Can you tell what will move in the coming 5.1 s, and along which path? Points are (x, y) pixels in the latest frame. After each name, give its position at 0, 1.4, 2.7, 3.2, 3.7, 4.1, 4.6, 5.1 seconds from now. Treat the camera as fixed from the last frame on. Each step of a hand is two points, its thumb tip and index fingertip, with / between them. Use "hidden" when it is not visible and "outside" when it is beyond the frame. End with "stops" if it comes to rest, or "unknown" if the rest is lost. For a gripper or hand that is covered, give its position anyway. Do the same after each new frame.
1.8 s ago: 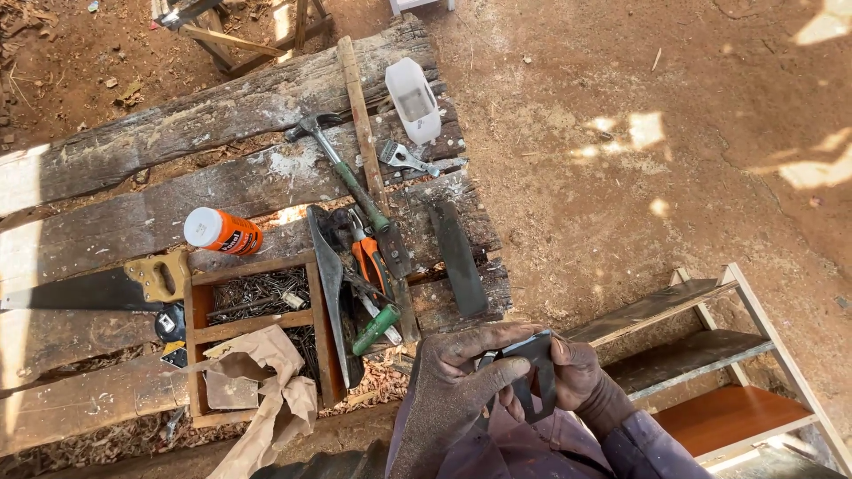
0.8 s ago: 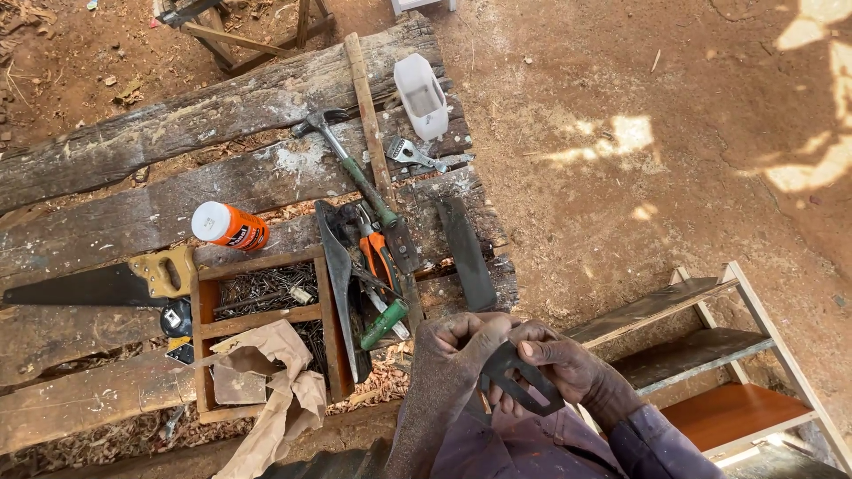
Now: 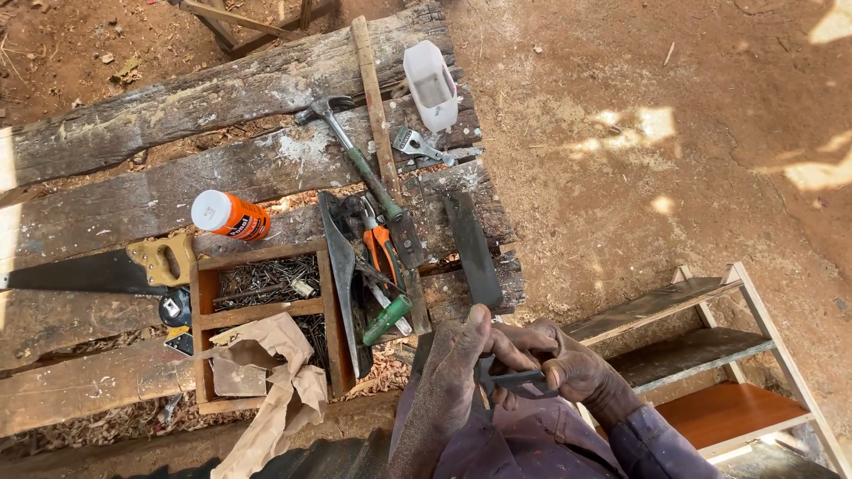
slotted metal plane blade: (516, 379) (509, 333) hidden hidden (530, 300) (537, 292) (507, 281) (473, 232)
cut-open white plastic container: (430, 87) (430, 87) (430, 87) (430, 87) (426, 112) (429, 158) (440, 190) (418, 140)
left hand: (481, 342)/(496, 330) (539, 356)/(514, 297) (427, 157)/(434, 161) (415, 51)/(396, 101) (409, 85)/(394, 118) (419, 146)/(406, 174) (432, 202)/(416, 203) (393, 118)/(387, 151)
right hand: (547, 381)/(538, 368) (523, 347)/(497, 319) unknown

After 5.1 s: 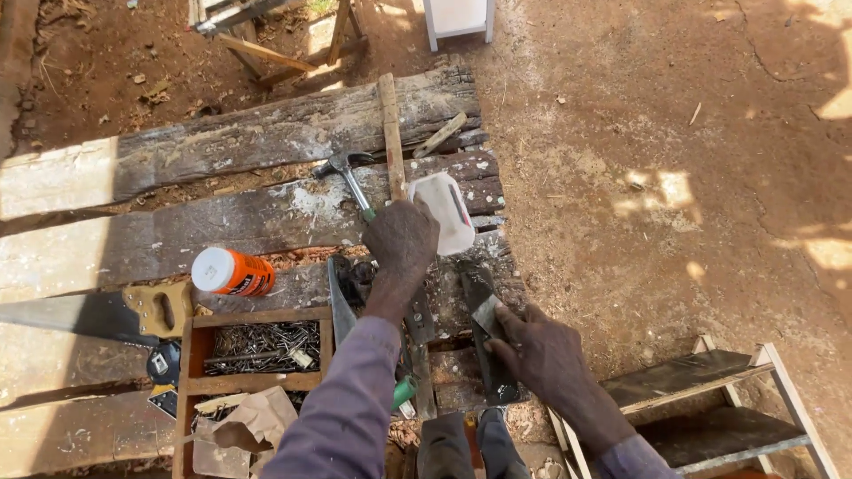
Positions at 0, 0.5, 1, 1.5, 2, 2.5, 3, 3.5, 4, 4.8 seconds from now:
slotted metal plane blade: (495, 321) (492, 308) (498, 326) (487, 334) (489, 338) (502, 340) (501, 346) (504, 343) (506, 343) (521, 405)
cut-open white plastic container: (442, 214) (449, 188) (448, 195) stops
left hand: (419, 195)/(409, 225) (421, 168)/(416, 221) (473, 378)/(489, 337) (469, 384)/(487, 339) (454, 397)/(485, 334) (519, 398)/(503, 318) (533, 429)/(504, 340) (531, 418)/(504, 333) (538, 412)/(505, 318) outside/(512, 387)
right hand: (489, 345)/(497, 302) (485, 329)/(499, 299) (496, 341)/(500, 315) (486, 350)/(493, 320) (491, 345)/(498, 348) (496, 343)/(510, 360) (496, 357)/(502, 334) (495, 359)/(510, 353) (500, 344)/(511, 356) (513, 410)/(510, 393)

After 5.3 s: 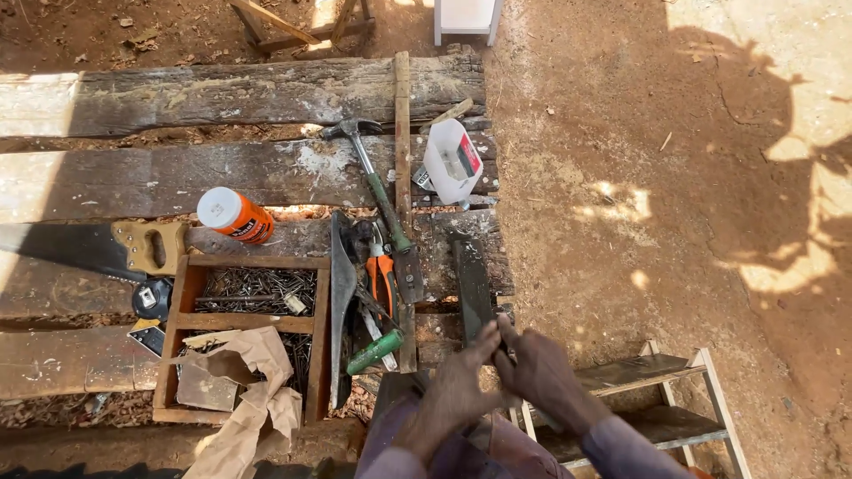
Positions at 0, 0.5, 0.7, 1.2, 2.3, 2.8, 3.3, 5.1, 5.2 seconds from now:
slotted metal plane blade: (502, 341) (498, 338) (495, 296) (493, 300) (495, 346) (495, 345) (495, 346) hidden hidden
left hand: (520, 400)/(500, 335) (524, 405)/(497, 333) (514, 351)/(493, 284) (520, 364)/(495, 275) (523, 419)/(495, 342) (528, 428)/(497, 338) (516, 425)/(493, 332) unknown
right hand: (490, 360)/(495, 332) (488, 359)/(491, 331) (478, 304)/(486, 298) (481, 300)/(492, 318) (483, 358)/(487, 328) (481, 366)/(487, 342) (484, 354)/(478, 330) unknown

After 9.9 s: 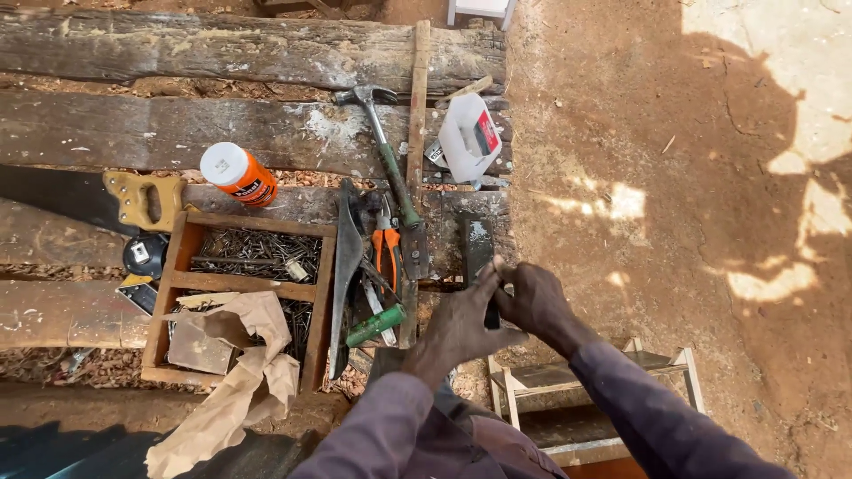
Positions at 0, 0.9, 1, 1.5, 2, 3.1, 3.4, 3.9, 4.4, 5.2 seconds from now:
slotted metal plane blade: (502, 279) (500, 280) (501, 291) (500, 295) (502, 299) (496, 346) (501, 291) (500, 290) (500, 286) (501, 334)
left hand: (531, 335)/(499, 258) (525, 338)/(500, 272) (535, 352)/(500, 280) (532, 358)/(503, 285) (533, 360)/(503, 292) (532, 419)/(493, 327) (530, 351)/(504, 280) (531, 347)/(504, 275) (528, 347)/(506, 278) (535, 393)/(496, 314)
right hand: (489, 279)/(493, 285) (488, 290)/(492, 292) (490, 308)/(491, 305) (486, 309)/(489, 305) (486, 311)/(488, 310) (486, 353)/(484, 330) (492, 300)/(496, 291) (489, 299)/(495, 296) (487, 300)/(494, 296) (491, 337)/(490, 317)

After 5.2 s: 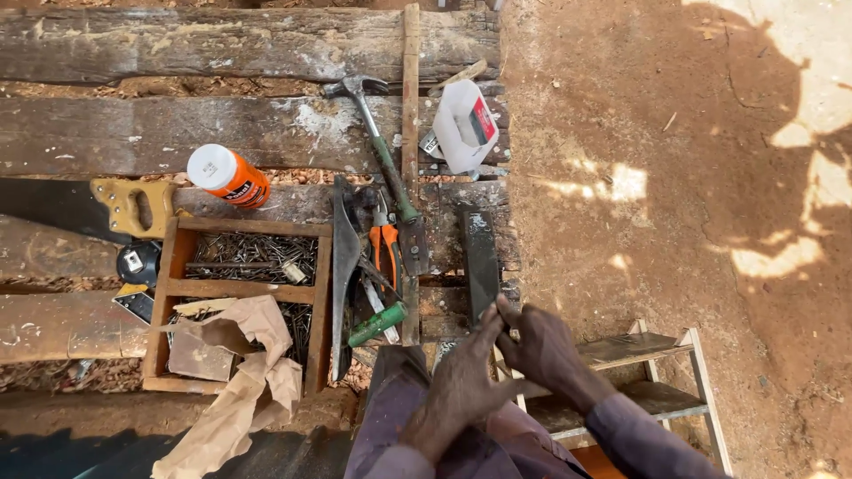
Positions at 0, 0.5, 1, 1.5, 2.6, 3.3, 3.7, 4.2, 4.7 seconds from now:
slotted metal plane blade: (506, 323) (503, 324) (506, 329) (504, 327) (501, 295) (504, 308) (505, 284) stops
left hand: (543, 383)/(500, 303) (536, 380)/(497, 305) (538, 391)/(508, 313) (534, 386)/(503, 315) (533, 347)/(500, 271) (544, 362)/(507, 297) (536, 339)/(509, 269) (537, 342)/(512, 270) (535, 339)/(506, 261)
right hand: (495, 326)/(494, 306) (493, 328)/(490, 301) (493, 337)/(494, 315) (492, 340)/(491, 316) (486, 292)/(486, 293) (488, 322)/(490, 316) (492, 296)/(497, 292) (494, 290)/(503, 289) (491, 278)/(496, 291)

